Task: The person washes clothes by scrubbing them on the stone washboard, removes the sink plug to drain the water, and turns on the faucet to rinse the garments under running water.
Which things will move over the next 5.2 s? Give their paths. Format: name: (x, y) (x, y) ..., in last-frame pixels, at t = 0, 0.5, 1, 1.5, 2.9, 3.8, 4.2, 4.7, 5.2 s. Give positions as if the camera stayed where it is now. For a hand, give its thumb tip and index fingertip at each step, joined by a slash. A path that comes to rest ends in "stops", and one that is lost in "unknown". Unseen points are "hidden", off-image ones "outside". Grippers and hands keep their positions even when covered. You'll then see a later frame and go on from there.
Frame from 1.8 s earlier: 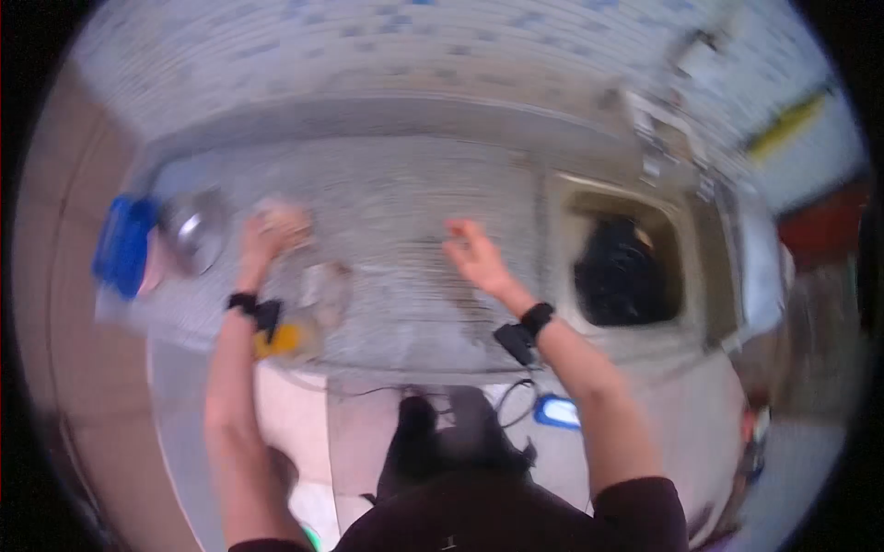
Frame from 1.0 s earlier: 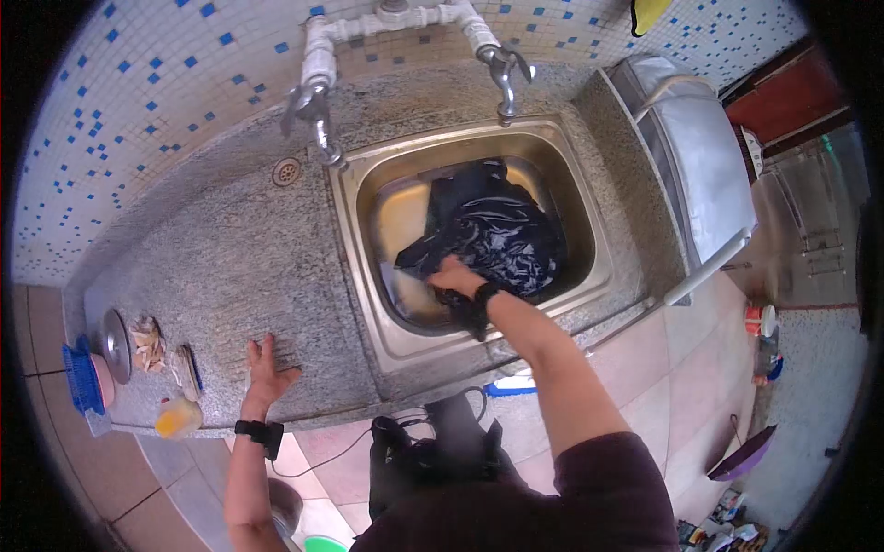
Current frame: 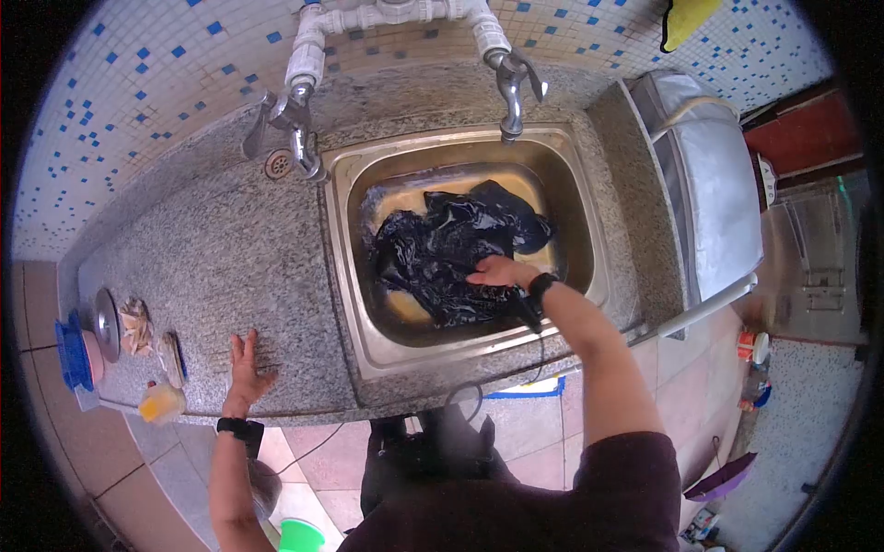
black garment: (453, 251) (437, 250) (388, 270) (439, 248) (432, 249) (464, 244) (432, 297) (175, 384) (168, 360)
left hand: (274, 375)/(250, 326) (267, 376)/(249, 327) (265, 376)/(249, 327) (266, 374)/(251, 326) (273, 372)/(251, 324) (274, 371)/(249, 325) (269, 372)/(247, 330) (255, 349)/(226, 297) (196, 343)/(179, 319)
right hand: (470, 278)/(476, 266) (488, 303)/(484, 274) (393, 217)/(389, 207) (574, 255)/(574, 249) (513, 211)/(539, 223) (475, 283)/(476, 271) (458, 275)/(455, 248) (172, 357)/(174, 334) (250, 332)/(234, 307)

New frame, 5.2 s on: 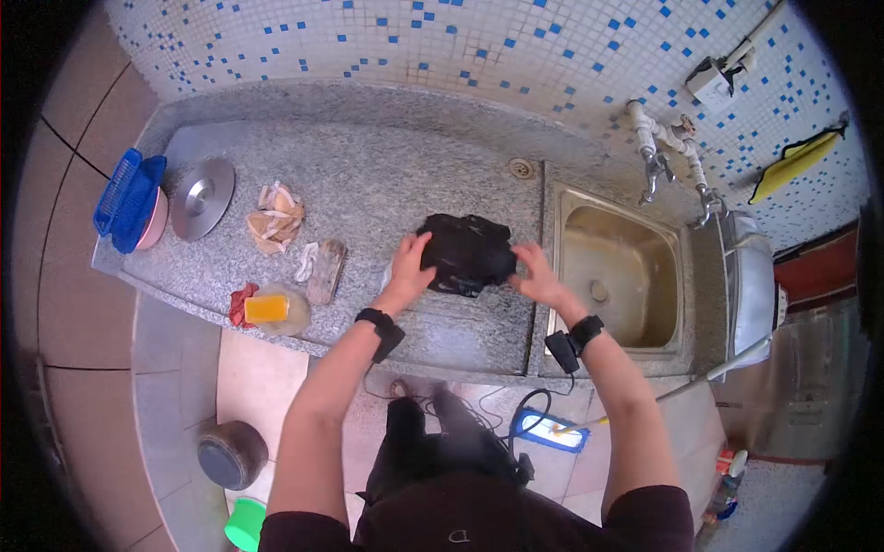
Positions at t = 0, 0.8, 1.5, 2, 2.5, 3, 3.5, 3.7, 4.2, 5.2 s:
black garment: (466, 253) (458, 269) (444, 245) (454, 270) (451, 249) (444, 269) (446, 267) (444, 265) (449, 266) (663, 274)
left hand: (429, 261)/(426, 230) (435, 288)/(452, 264) (444, 259)/(422, 201) (438, 287)/(445, 260) (441, 254)/(445, 219) (447, 296)/(437, 238) (434, 288)/(440, 248) (438, 280)/(439, 242) (446, 279)/(443, 237) (639, 265)/(664, 260)
right hand: (517, 273)/(511, 248) (450, 287)/(457, 272) (449, 216)/(457, 205) (447, 280)/(453, 263) (450, 219)/(452, 223) (446, 261)/(452, 247) (445, 257)/(445, 256) (447, 240)/(445, 244) (448, 235)/(447, 238) (669, 305)/(678, 280)

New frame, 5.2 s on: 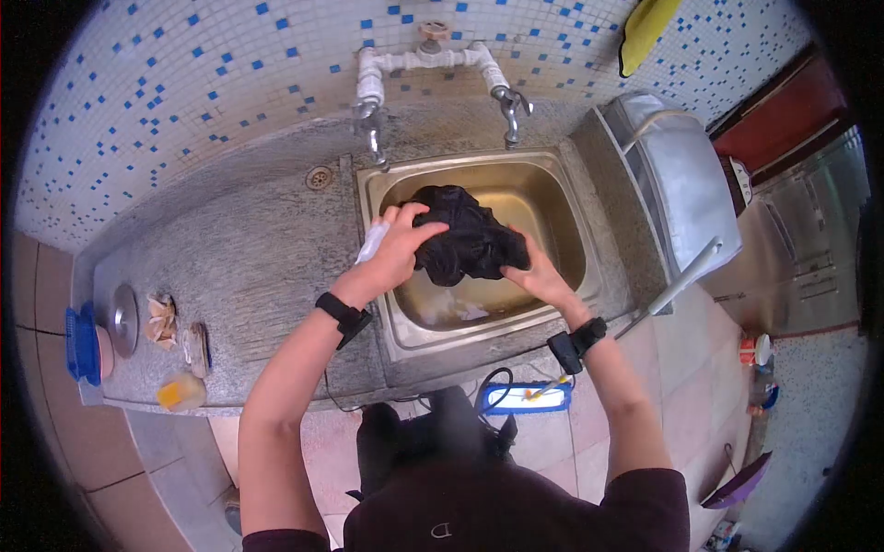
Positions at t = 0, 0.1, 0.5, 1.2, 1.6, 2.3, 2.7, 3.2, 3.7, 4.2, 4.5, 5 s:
black garment: (463, 235) (470, 241) (477, 234) (457, 230) (470, 237) (463, 249) (449, 244) (446, 172) (476, 233) (456, 237) (462, 248) (459, 248)
left hand: (402, 245)/(439, 223) (408, 259)/(439, 231) (321, 332)/(296, 283) stops
right hand: (503, 266)/(512, 226) (524, 273)/(531, 230) (509, 280)/(508, 250) (448, 285)/(449, 255) (484, 285)/(477, 263) (456, 286)/(468, 266) (424, 276)/(431, 262) (477, 132)/(461, 113) (542, 207)/(537, 194) (474, 254)/(474, 222) (482, 288)/(478, 279) (466, 199)/(464, 208)

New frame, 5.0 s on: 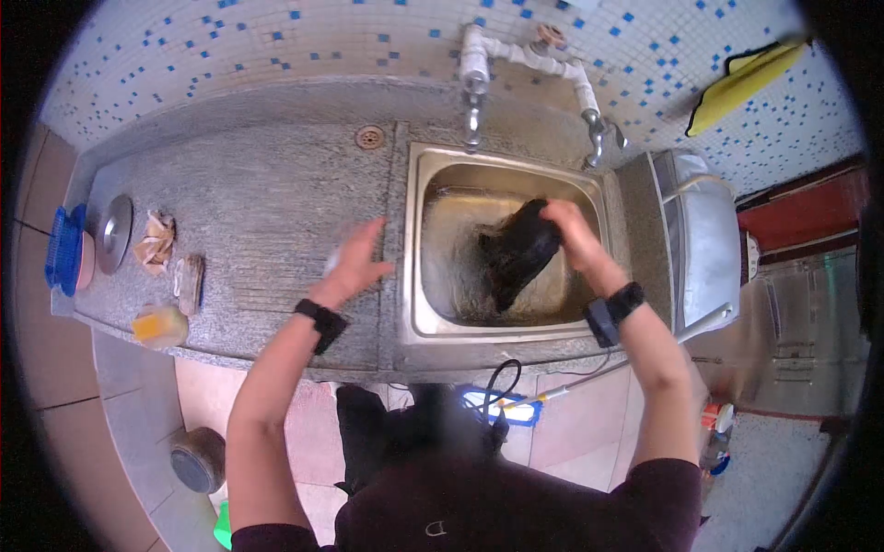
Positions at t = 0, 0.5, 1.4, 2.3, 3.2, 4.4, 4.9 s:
black garment: (521, 251) (328, 191) (292, 252) (301, 261) (297, 259) (303, 281) (304, 275)
left hand: (391, 267)/(382, 215) (302, 224)/(290, 186) (254, 282)/(239, 234) (256, 260)/(257, 215) (259, 255)/(252, 223) (263, 261)/(261, 250) (263, 257)/(258, 249)
right hand: (543, 206)/(536, 214) (181, 147)/(192, 160) (251, 259)/(258, 249) (258, 211)/(270, 204) (257, 221)/(263, 222) (266, 253)/(272, 255) (265, 250)/(272, 255)

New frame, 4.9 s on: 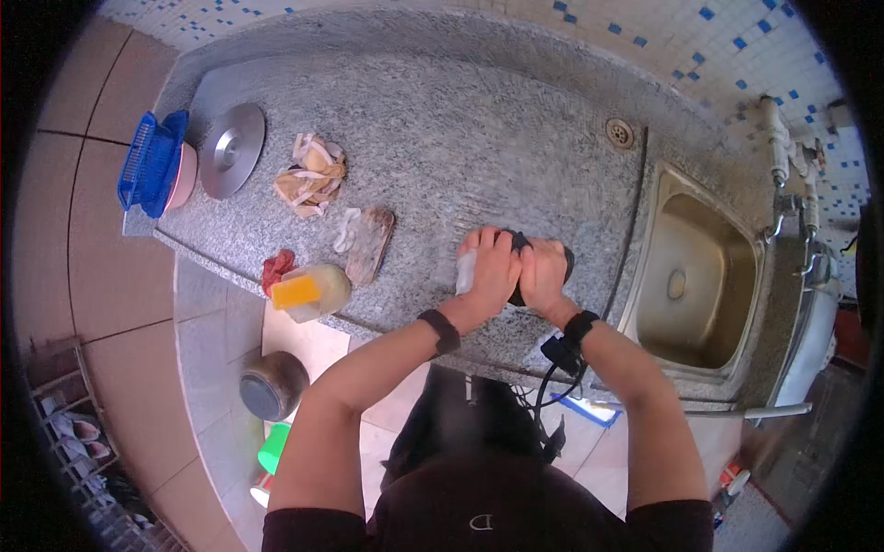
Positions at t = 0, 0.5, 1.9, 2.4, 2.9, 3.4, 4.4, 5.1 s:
black garment: (522, 265) (517, 257) (521, 241) (400, 123) (356, 145) stops
left hand: (517, 254)/(508, 240) (475, 316)/(500, 281) (368, 495)/(408, 516) (245, 368)/(266, 364) (388, 374)/(417, 347) (466, 336)/(487, 301) (276, 307)/(266, 282) (464, 357)/(434, 326)
right hand: (524, 247)/(524, 251) (518, 249)/(522, 256) (536, 202)/(529, 214) (379, 99)/(379, 108) (539, 239)/(537, 233) (654, 310)/(653, 309) (651, 333)/(654, 328) (680, 300)/(678, 300)

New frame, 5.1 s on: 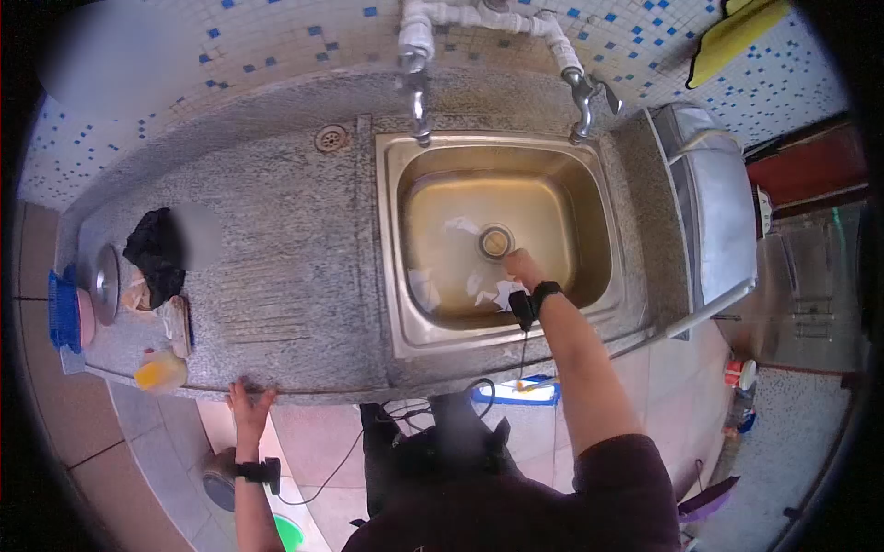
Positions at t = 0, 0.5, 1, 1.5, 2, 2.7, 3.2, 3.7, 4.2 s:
round metal sink plug: (496, 241) (495, 242) (494, 243) (522, 274) (546, 331) (529, 333) (397, 363) hidden hidden
left hand: (268, 393)/(237, 373) (279, 389)/(240, 371) (283, 391)/(243, 373) (280, 385)/(238, 374) (286, 404)/(234, 385) stops
right hand: (500, 257)/(502, 256) (498, 243)/(499, 251) (494, 245)/(493, 239) (524, 264)/(528, 253) (552, 322)/(564, 311) (538, 321)/(544, 308) (399, 343)/(395, 329) (370, 377)/(374, 346) (372, 376)/(370, 350)

